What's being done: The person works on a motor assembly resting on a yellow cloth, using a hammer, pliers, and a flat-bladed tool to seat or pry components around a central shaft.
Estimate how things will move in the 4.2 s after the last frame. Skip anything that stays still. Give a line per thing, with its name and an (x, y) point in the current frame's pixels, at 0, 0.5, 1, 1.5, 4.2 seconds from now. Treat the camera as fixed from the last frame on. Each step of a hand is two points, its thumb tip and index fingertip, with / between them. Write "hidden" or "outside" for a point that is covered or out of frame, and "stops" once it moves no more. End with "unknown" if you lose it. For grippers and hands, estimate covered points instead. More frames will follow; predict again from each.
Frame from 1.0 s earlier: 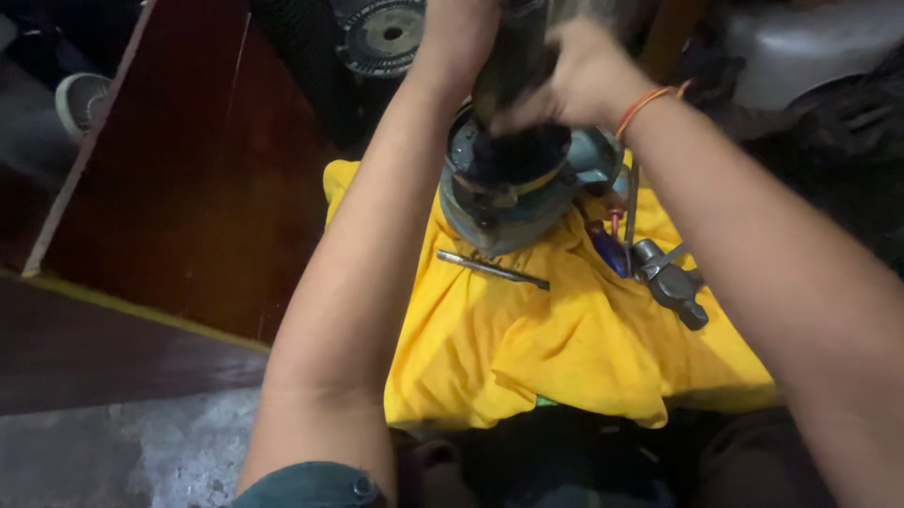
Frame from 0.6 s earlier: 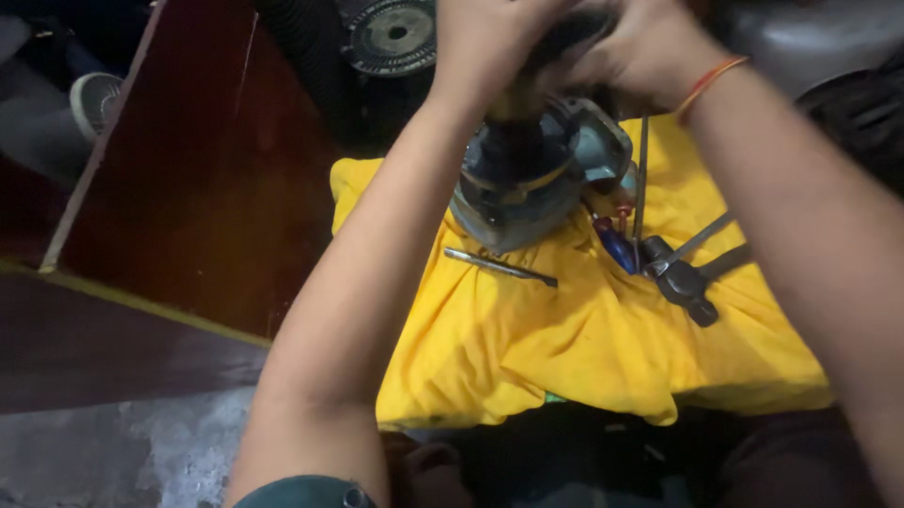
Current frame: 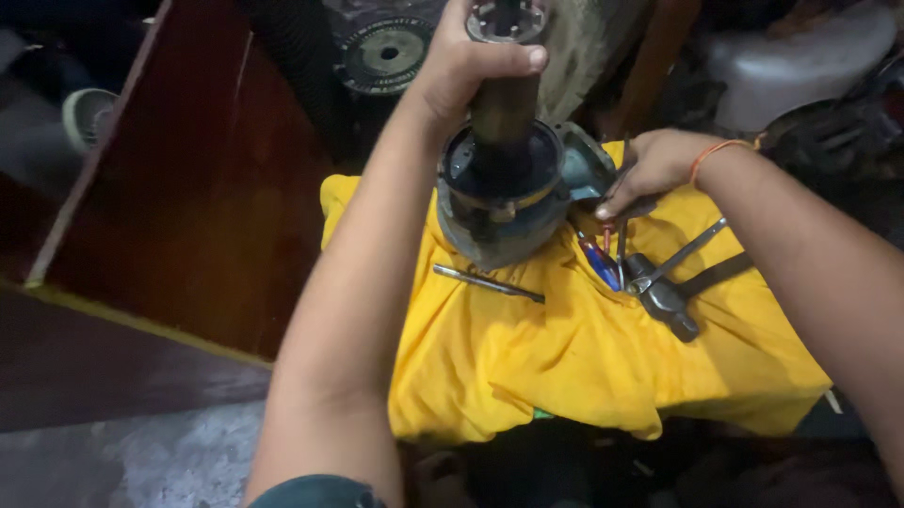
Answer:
small oil bottle with red nozzle: (609, 220) (609, 220) (609, 220) (605, 215) (528, 30)
left hand: (529, 63)/outside outside outside outside/(477, 1) (472, 1)/outside
right hand: (597, 216)/(613, 207) (625, 192)/(639, 199) (613, 205)/(626, 192) (599, 218)/(609, 193) (566, 6)/(546, 26)

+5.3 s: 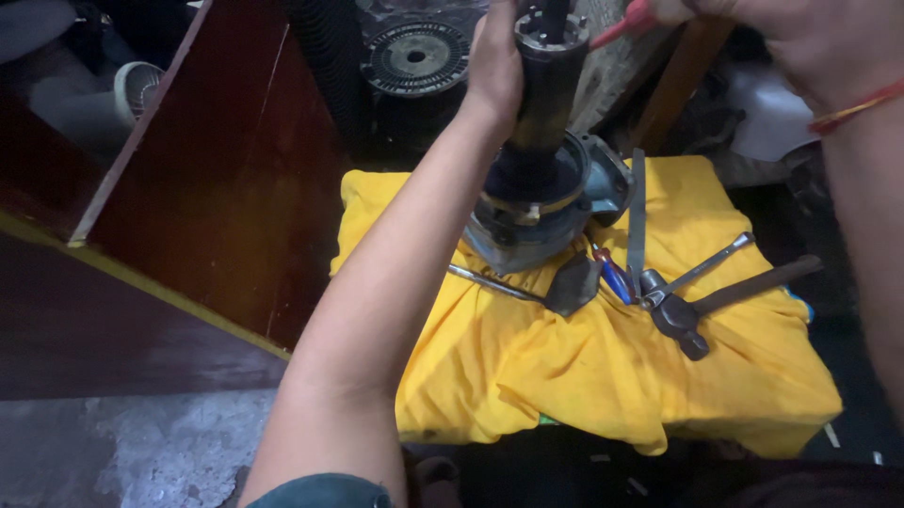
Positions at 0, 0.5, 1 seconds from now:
small oil bottle with red nozzle: hidden (671, 184) (670, 214)

